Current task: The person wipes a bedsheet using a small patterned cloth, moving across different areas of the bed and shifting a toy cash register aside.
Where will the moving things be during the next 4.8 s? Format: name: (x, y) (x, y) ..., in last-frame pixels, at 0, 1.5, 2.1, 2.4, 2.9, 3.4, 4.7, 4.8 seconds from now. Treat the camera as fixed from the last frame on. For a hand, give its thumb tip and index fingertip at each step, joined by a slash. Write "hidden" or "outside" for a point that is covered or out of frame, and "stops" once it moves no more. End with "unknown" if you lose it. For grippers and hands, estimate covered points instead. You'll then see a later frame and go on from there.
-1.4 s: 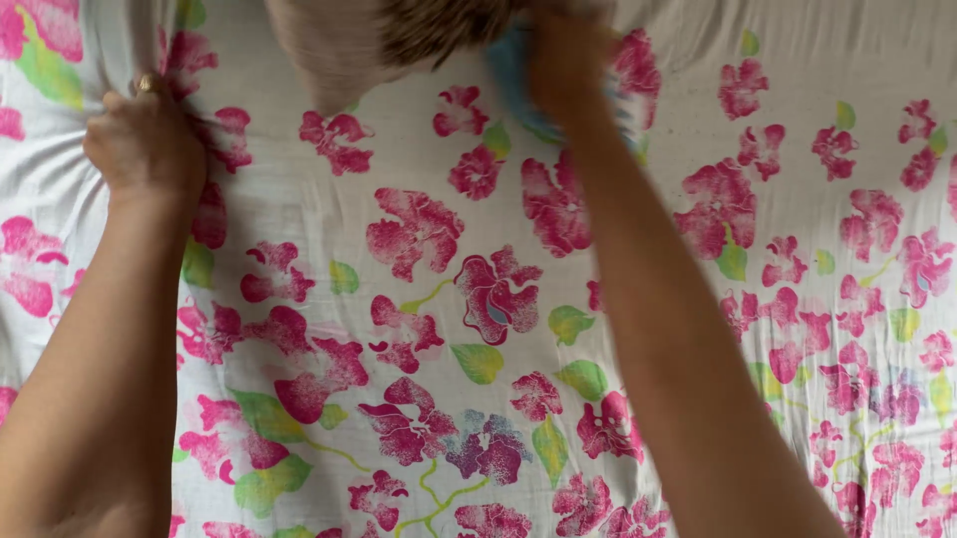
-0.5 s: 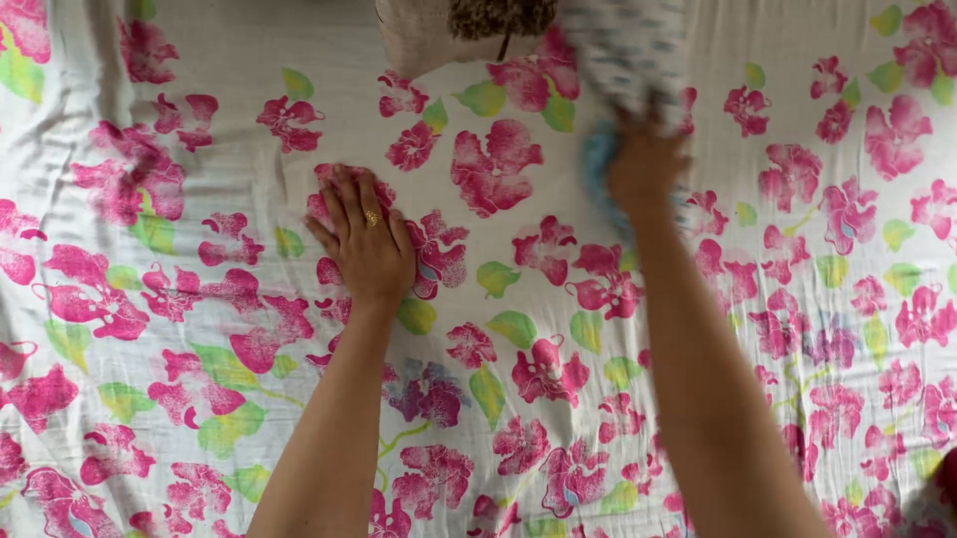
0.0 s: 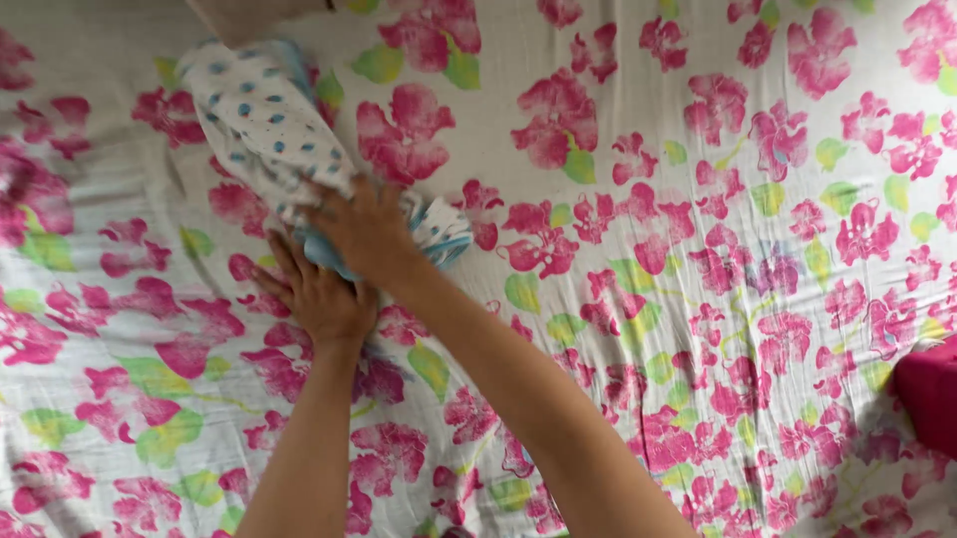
white cloth with blue dots and trim: (307, 167) (635, 174) (675, 143) (636, 160) (240, 349) (661, 166) (394, 416) (517, 336)
left hand: (361, 256)/(308, 217) (366, 241)/(329, 204) (392, 364)/(353, 329) (353, 418)/(295, 411) (323, 426)/(281, 400) (325, 418)/(258, 422) (275, 496)/(259, 482) (277, 502)/(262, 487)
right hand: (343, 213)/(315, 188) (626, 189)/(629, 149) (664, 158)/(689, 116) (612, 180)/(625, 134) (296, 358)/(271, 348) (631, 179)/(642, 142) (462, 432)/(435, 406) (564, 376)/(554, 346)

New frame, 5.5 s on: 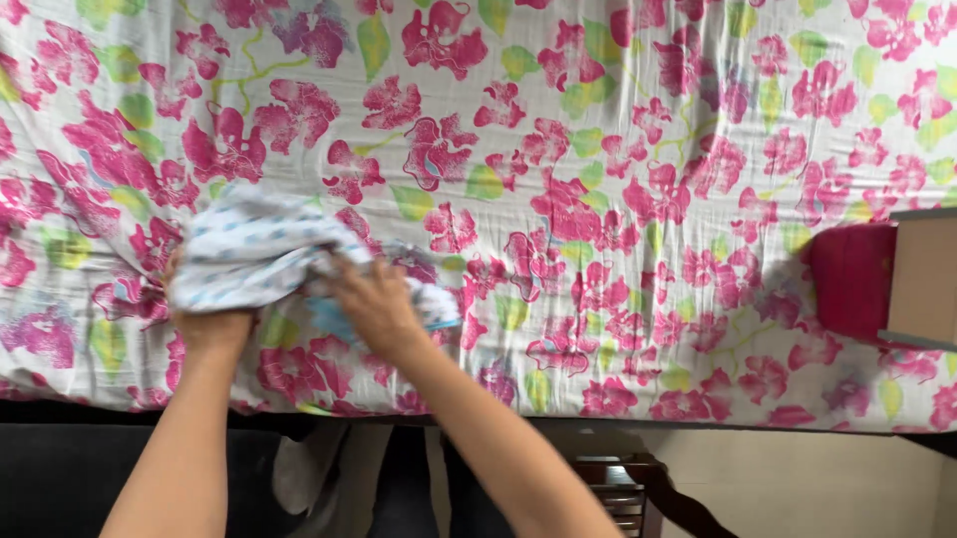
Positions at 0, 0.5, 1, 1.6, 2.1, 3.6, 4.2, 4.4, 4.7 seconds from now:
white cloth with blue dots and trim: (296, 266) (675, 221) (453, 289) (473, 142) (517, 133) outside outside outside outside
left hand: (220, 285)/(207, 255) (219, 299)/(145, 300) (266, 317)/(257, 295) (270, 262)/(212, 252) (260, 243)/(251, 244) (448, 15)/outside outside outside/(398, 0) outside
right hand: (368, 297)/(340, 265) (639, 245)/(651, 217) (486, 335)/(476, 305) (446, 213)/(437, 170) (535, 194)/(524, 157) outside outside outside outside

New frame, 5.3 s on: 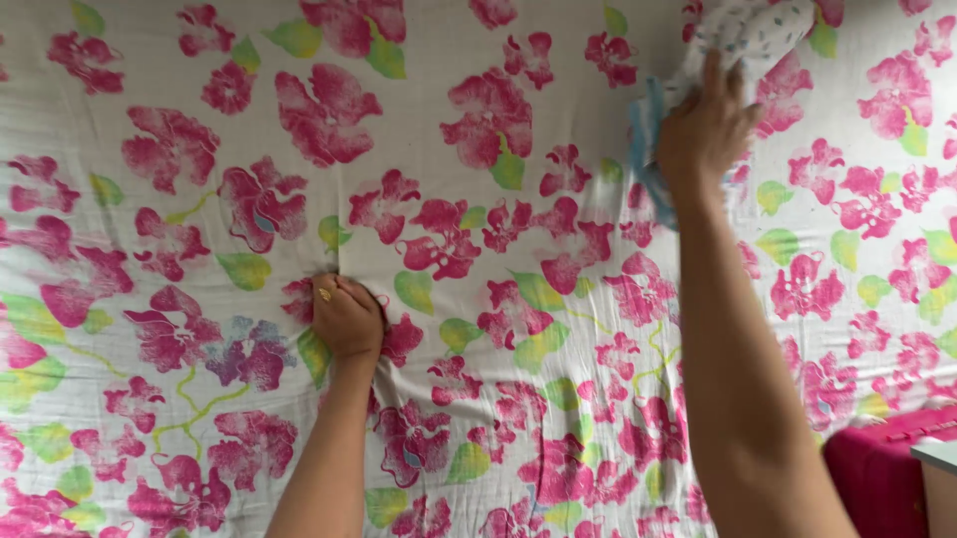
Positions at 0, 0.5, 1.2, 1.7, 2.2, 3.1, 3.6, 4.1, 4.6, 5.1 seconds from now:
white cloth with blue dots and trim: (721, 82) (591, 83) (578, 37) (492, 19) outside outside outside outside outside (802, 53)
left hand: (345, 274)/(342, 278) (346, 105)/(256, 103) (289, 40)/(282, 44) (282, 23)/(277, 8) (310, 28)/outside (305, 20)/outside (306, 28)/(304, 12) (303, 35)/(303, 22) (312, 39)/(301, 23) (299, 51)/(294, 28)
right hand: (680, 107)/(699, 58) (565, 142)/(572, 93) (584, 42)/(599, 15) outside (323, 21)/outside outside outside outside outside (775, 70)/(798, 14)

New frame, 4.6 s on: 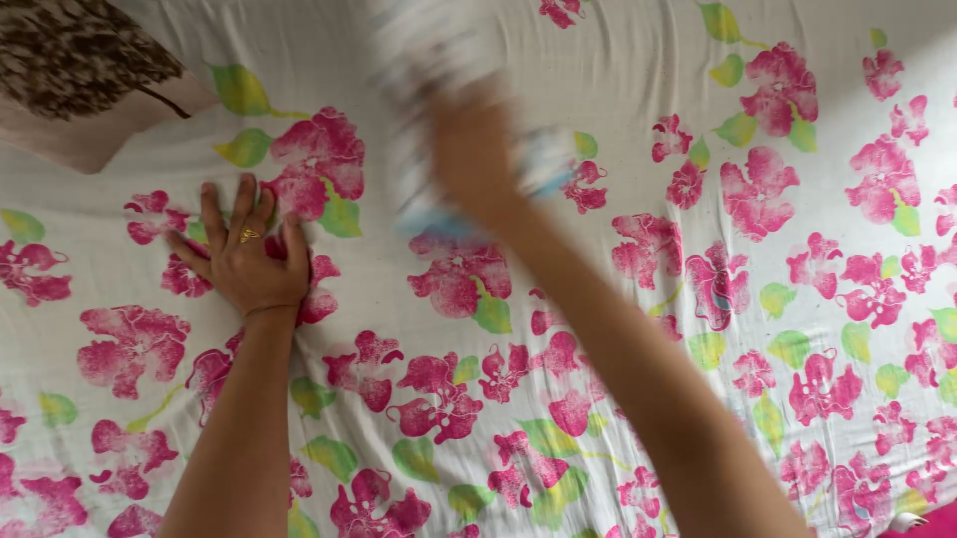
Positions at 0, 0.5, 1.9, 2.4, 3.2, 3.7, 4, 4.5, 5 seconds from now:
white cloth with blue dots and trim: (456, 120) (770, 168) (646, 216) (626, 223) (814, 202) (695, 259) (695, 258) (690, 278) (804, 150)
left hand: (287, 223)/(274, 207) (273, 234)/(266, 210) (292, 270)/(269, 244) (553, 388)/(493, 374) (606, 391)/(560, 372) (606, 395)/(559, 376) (609, 390)/(565, 372) (607, 355)/(585, 361) (599, 366)/(595, 367)
right hand: (450, 138)/(438, 105) (748, 184)/(759, 133) (633, 255)/(640, 209) (613, 262)/(617, 209) (801, 237)/(810, 184) (710, 300)/(689, 262) (707, 294)/(688, 261) (705, 327)/(679, 301) (802, 185)/(777, 151)

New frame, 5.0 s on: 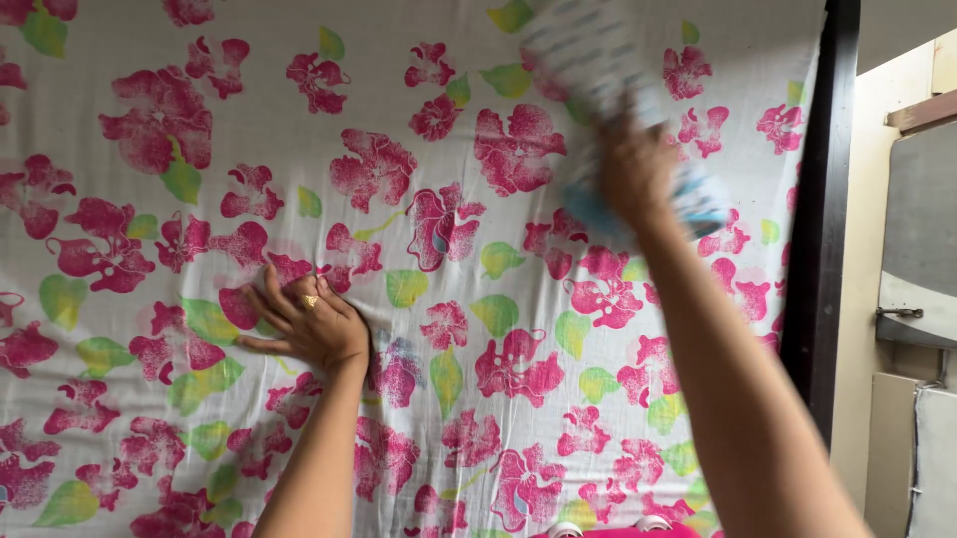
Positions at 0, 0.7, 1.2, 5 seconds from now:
white cloth with blue dots and trim: (621, 120) (616, 155) (498, 196) (519, 32)
left hand: (319, 281)/(316, 282) (327, 275)/(325, 277) (355, 221)/(297, 239) (493, 205)/(485, 178)
right hand: (611, 161)/(596, 114) (633, 183)/(609, 147) (501, 283)/(480, 247) (409, 27)/outside

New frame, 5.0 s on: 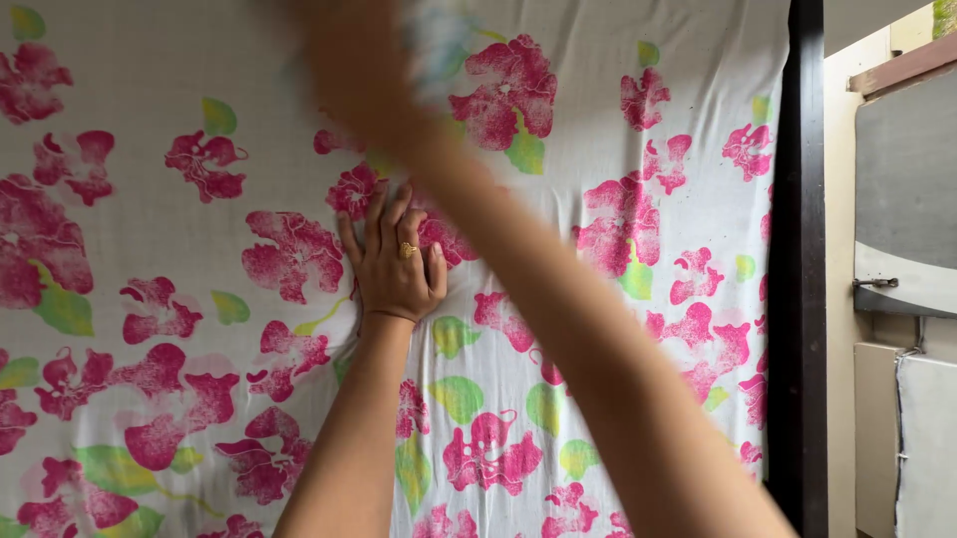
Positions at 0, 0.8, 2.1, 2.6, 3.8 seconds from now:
white cloth with blue dots and trim: (431, 42) (451, 50) outside (541, 197) (581, 224)
left hand: (432, 246)/(419, 217) (433, 242)/(417, 201) (414, 234)/(402, 197) (423, 234)/(398, 189) (392, 314)/(384, 322)
right hand: (295, 52)/outside (413, 87)/(406, 45) (906, 147)/(925, 118) (541, 278)/(540, 235) (531, 248)/(534, 213)

